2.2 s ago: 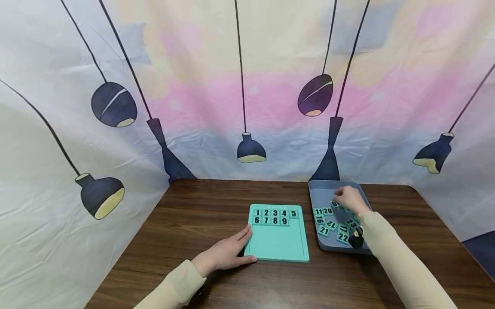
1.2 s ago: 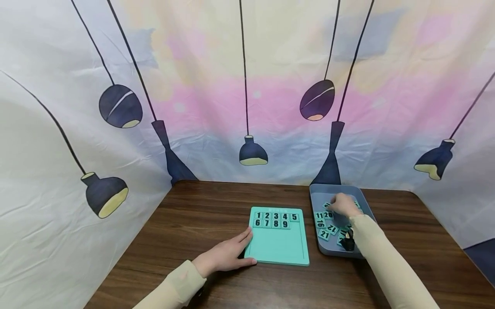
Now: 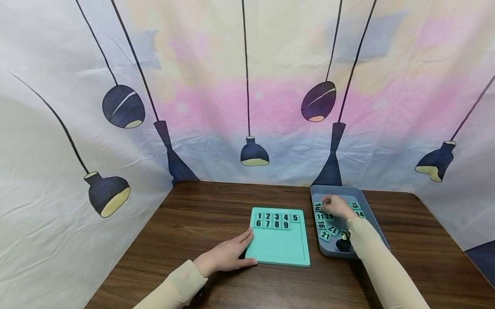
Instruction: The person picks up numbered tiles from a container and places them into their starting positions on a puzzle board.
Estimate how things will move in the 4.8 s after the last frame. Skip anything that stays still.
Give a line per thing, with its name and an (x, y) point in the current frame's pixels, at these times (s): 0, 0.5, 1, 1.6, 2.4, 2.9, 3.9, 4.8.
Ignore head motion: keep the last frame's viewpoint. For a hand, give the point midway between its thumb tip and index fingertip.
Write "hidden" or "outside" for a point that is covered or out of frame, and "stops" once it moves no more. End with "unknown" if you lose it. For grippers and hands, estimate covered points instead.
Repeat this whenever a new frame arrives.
teal number 10 tile: (319, 207) (321, 197) (314, 198) (298, 220) (296, 225) stops
right hand: (315, 207) (319, 197) (311, 194) (292, 216) (291, 223) (291, 225) (315, 212) (315, 218)

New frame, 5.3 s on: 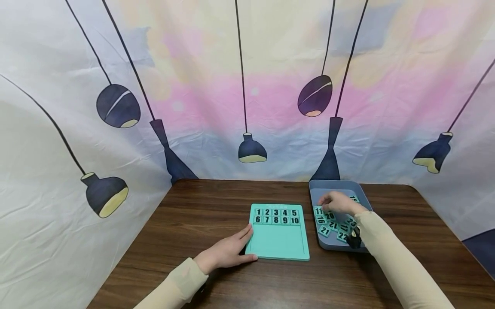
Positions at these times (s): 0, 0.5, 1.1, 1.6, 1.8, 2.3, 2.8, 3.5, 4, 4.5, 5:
teal number 11 tile: (319, 211) (319, 201) (295, 199) (270, 214) (265, 220) (261, 229) stops
right hand: (315, 209) (315, 199) (292, 195) (266, 210) (262, 217) (257, 225) (254, 226) (258, 222) (290, 198) (317, 187) (332, 194)

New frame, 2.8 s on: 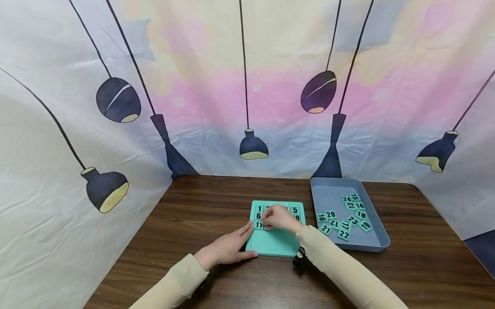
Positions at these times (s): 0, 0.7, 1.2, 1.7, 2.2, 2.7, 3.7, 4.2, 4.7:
teal number 12 tile: (334, 223) (334, 223) (334, 223) (334, 223) (334, 223) (334, 223) (340, 222) (339, 208) (321, 204)
right hand: (255, 223) (259, 220) (291, 195) (318, 185) (334, 192) (328, 222) (336, 223) (337, 207) (319, 202)

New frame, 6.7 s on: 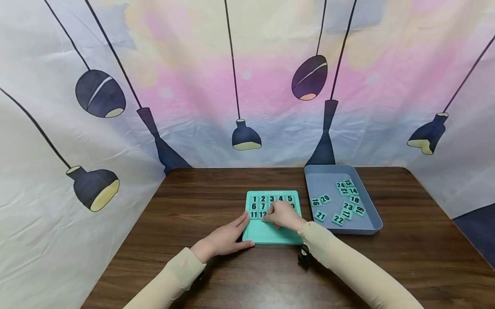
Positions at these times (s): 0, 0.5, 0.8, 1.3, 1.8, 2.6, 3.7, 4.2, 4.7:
teal number 13 tile: (344, 191) (344, 191) (344, 191) (344, 191) (342, 191) (339, 191) (301, 192) (284, 217) (281, 220)
right hand: (259, 223) (280, 196) (309, 175) (332, 180) (338, 192) (334, 194) (299, 191) (280, 214) (275, 221)

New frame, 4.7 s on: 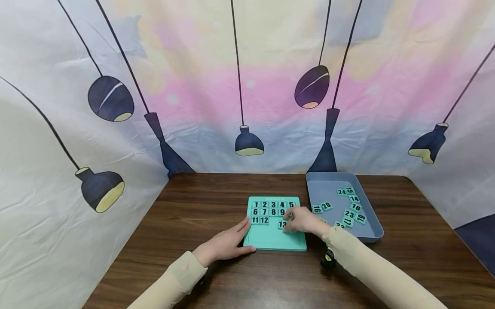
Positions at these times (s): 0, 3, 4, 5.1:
teal number 14 tile: (354, 198) hidden (306, 200) (283, 220)

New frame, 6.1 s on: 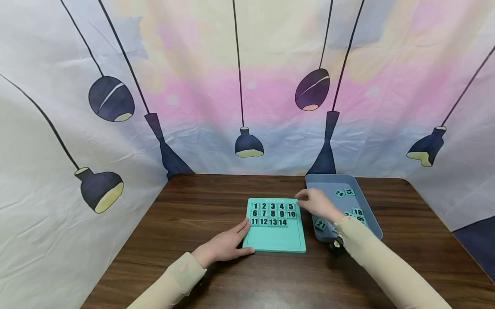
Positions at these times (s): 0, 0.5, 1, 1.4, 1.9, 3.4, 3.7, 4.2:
teal number 15 tile: (348, 191) (345, 191) (342, 191) (340, 191) (338, 193) (297, 204) (292, 220) (292, 222)
right hand: (291, 200) (336, 183) unknown

